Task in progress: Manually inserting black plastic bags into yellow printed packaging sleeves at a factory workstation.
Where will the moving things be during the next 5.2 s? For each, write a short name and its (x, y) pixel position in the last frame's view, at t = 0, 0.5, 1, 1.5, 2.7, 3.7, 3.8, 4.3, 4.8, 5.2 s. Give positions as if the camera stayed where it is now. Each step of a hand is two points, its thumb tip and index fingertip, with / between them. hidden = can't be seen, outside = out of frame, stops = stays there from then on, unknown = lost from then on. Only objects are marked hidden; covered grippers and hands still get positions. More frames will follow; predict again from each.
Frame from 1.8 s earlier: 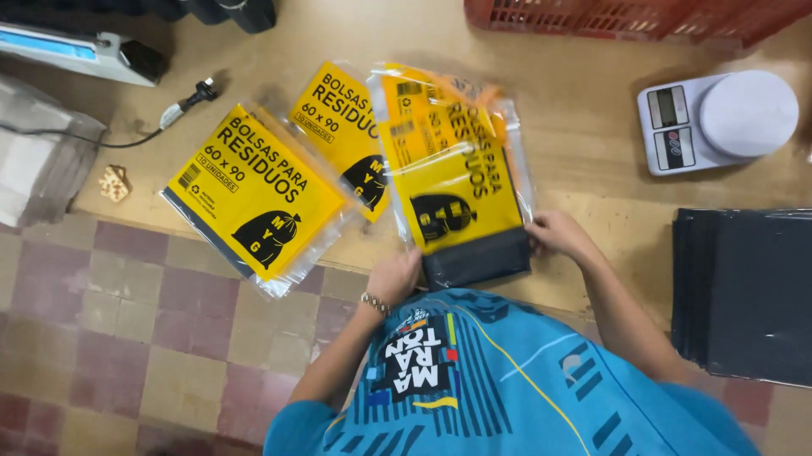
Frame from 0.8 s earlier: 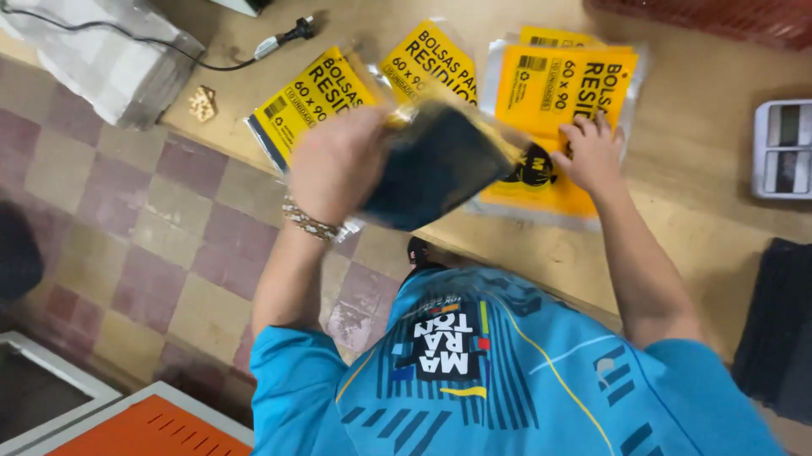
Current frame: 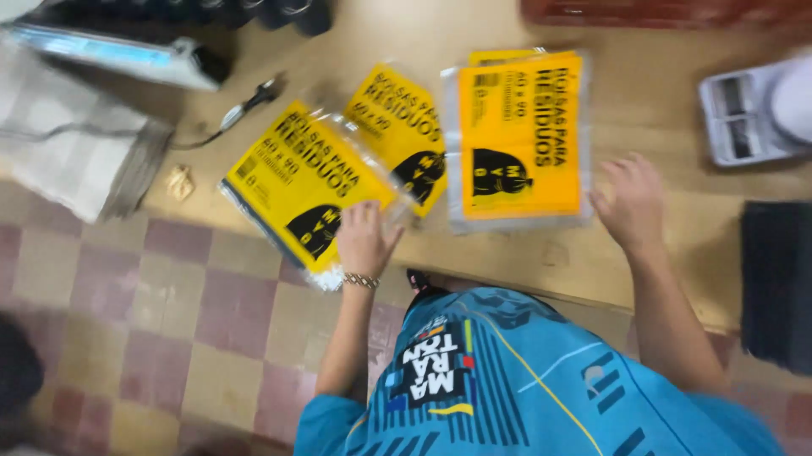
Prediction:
yellow printed sleeve: (520, 139) (526, 129) (517, 131) (521, 131) (481, 138) (495, 125) (489, 124) (488, 126) (516, 210) (507, 236)
folded black bags: hidden hidden (642, 255) (614, 267) (649, 143) (539, 234) (535, 231) (525, 226) (518, 230) hidden
left hand: (407, 225)/(381, 206) (545, 210)/(542, 165) (525, 210)/(522, 195) (526, 177)/(524, 180) (507, 199)/(505, 199) (523, 196)/(517, 188) (492, 203)/(483, 198) (468, 214)/(455, 209) (464, 282)/(460, 275) (453, 230)/(464, 229)
right hand: (597, 192)/(607, 166) outside (595, 276)/(598, 272) (640, 268)/(669, 253) (676, 139)/(682, 134) (563, 183)/(573, 175) (576, 162)/(590, 160) (568, 153)/(582, 146) (572, 262)/(582, 269) (541, 296)/(525, 295)

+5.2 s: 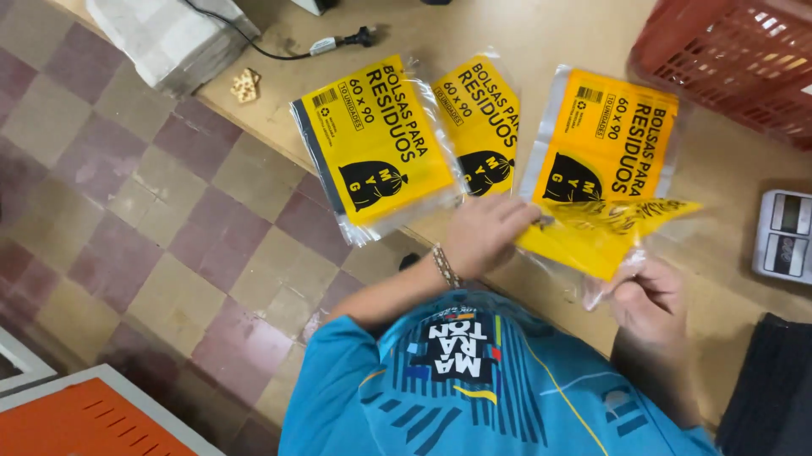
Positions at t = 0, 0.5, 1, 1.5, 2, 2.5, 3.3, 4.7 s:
yellow printed sleeve: (596, 234) (380, 102) (379, 131) (374, 142) stops
yellow printed sleeve: (606, 142) (606, 142) (606, 142) (607, 154) (621, 148) (647, 139) (606, 168) (561, 142)
folded black bags: hidden hidden (790, 381) (634, 310) (618, 307) (618, 319) (697, 186) (544, 240)
left hand: (530, 217)/(543, 219) (376, 133)/(376, 139) (445, 201)/(411, 172) (555, 215)/(565, 203) (565, 213)/(575, 200) (612, 149)/(610, 157) (554, 200)/(550, 198) (494, 208)/(484, 205)
right hand: (628, 294)/(596, 293) (775, 373)/(803, 369) outside (617, 306)/(633, 297) (636, 318)/(671, 318) (649, 328)/(654, 323) (716, 198)/(739, 200) (603, 198)/(598, 210)

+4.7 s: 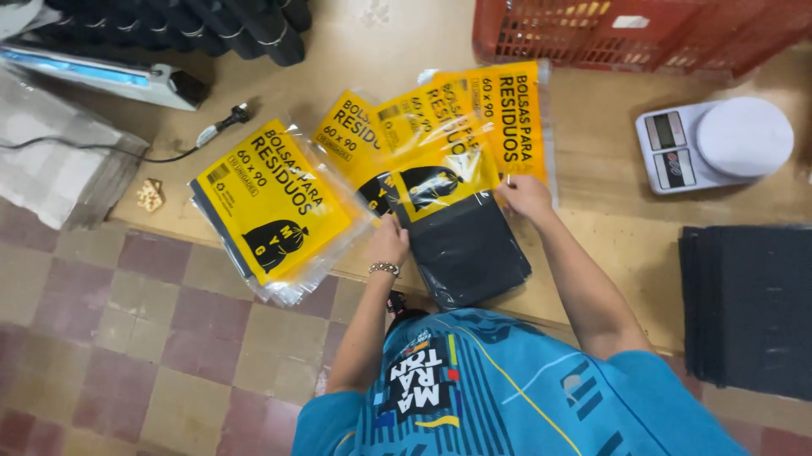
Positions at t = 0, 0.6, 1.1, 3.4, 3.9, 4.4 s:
pile of filled yellow packs: hidden hidden hidden (301, 231) outside outside
yellow printed sleeve: (434, 155) (455, 198) (406, 247) hidden hidden hidden
folded black bags: (463, 243) (471, 269) hidden hidden hidden hidden
left hand: (409, 230)/(399, 230) (418, 266)/(411, 271) (350, 299)/(339, 314) unknown
right hand: (497, 188)/(500, 199) (516, 245)/(526, 251) (512, 210)/(521, 222) (330, 245)/(328, 235) (577, 67)/(560, 75) outside

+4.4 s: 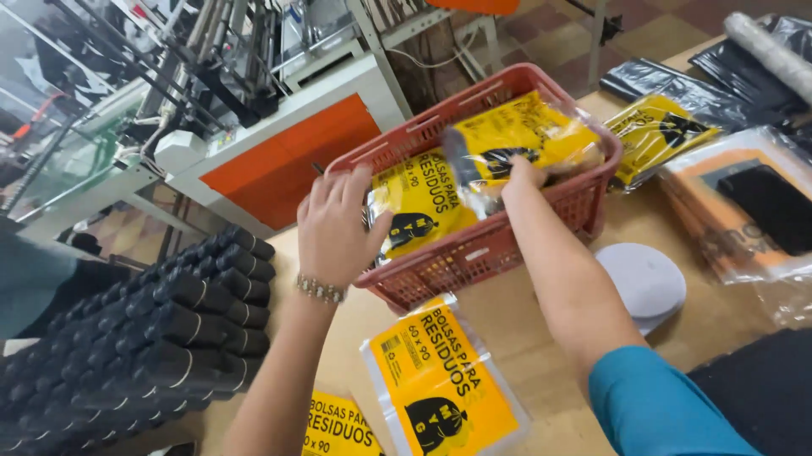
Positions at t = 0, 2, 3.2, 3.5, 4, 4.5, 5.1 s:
yellow printed sleeve: (340, 428) (331, 452) outside outside (356, 431) (349, 413) (345, 411)
left hand: (389, 215)/(369, 169) outside outside outside outside outside outside

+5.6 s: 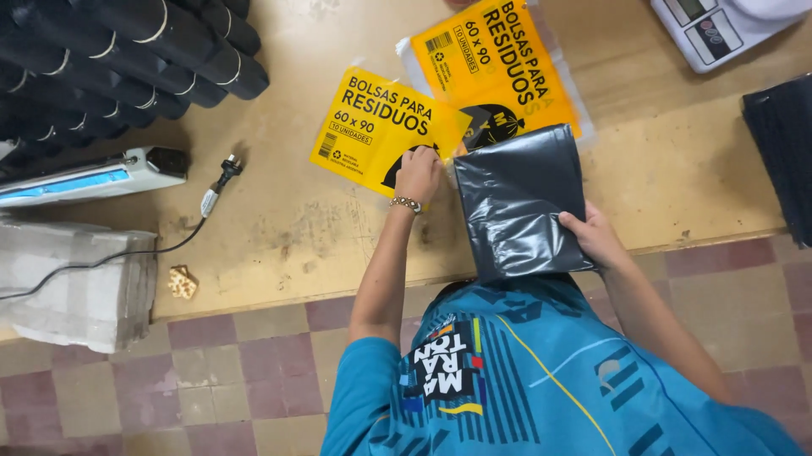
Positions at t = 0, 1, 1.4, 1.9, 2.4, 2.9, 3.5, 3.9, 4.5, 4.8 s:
yellow printed sleeve: (383, 130) (395, 136) (436, 216) (384, 181) (381, 165) (355, 178) stops
folded black bags: (523, 205) (456, 227) (449, 234) (405, 189) hidden hidden hidden hidden hidden hidden
yellow printed sleeve: (497, 73) (497, 73) (497, 73) (497, 73) (497, 73) (504, 83) (503, 74) outside (419, 152) (412, 146)
folded black bags: hidden hidden hidden hidden hidden (684, 181) (618, 204) (631, 201) (606, 178) (578, 171)
left hand: (439, 160)/(439, 164) (398, 227)/(390, 223) (423, 305)/(418, 299) (347, 221)/(336, 215) (422, 200)/(414, 189) (502, 157)/(500, 140) (506, 113)/(505, 116) (485, 79)/(486, 85) (491, 166)/(478, 168) (477, 164)/(475, 169)
right hand: (557, 210)/(561, 204) (476, 154)/(482, 158) (508, 255)/(517, 266) (576, 186)/(585, 161) outside (650, 222)/(645, 211) (646, 198)/(681, 169) (667, 190)/(660, 170) (651, 169)/(654, 172) (619, 164)/(624, 163)

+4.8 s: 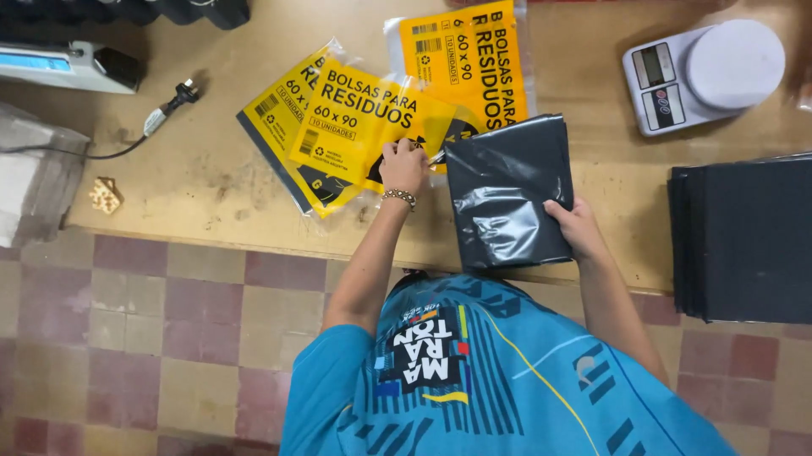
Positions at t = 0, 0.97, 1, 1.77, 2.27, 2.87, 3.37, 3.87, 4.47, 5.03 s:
yellow printed sleeve: (368, 124) (360, 125) (360, 125) (361, 123) (366, 125) (432, 200) (352, 168) (290, 141) stops
folded black bags: (510, 193) (517, 204) (514, 203) (477, 207) (436, 221) (449, 212) (358, 184) hidden hidden hidden
yellow printed sleeve: (466, 70) (466, 70) (466, 70) (466, 70) (466, 70) (466, 70) (466, 70) (466, 70) (466, 89) (467, 89)
folded black bags: hidden hidden hidden hidden hidden hidden hidden hidden (547, 221) (539, 238)
left hand: (426, 160)/(423, 165) (422, 171)/(416, 171) (421, 171)/(416, 172) (430, 170)/(414, 168) (378, 206)/(355, 204) (402, 280)/(392, 276) (298, 164)/(311, 161) (321, 187)/(320, 180) (457, 170)/(459, 164) (467, 162)/(464, 158)
right hand: (545, 196)/(551, 197) (553, 205)/(557, 202) (551, 204)/(556, 201) (510, 205)/(514, 202) (453, 132)/(465, 125) (499, 248)/(506, 259) (587, 178)/(602, 151) (750, 236)/(752, 231) (508, 258)/(507, 251) (562, 240)/(586, 218)

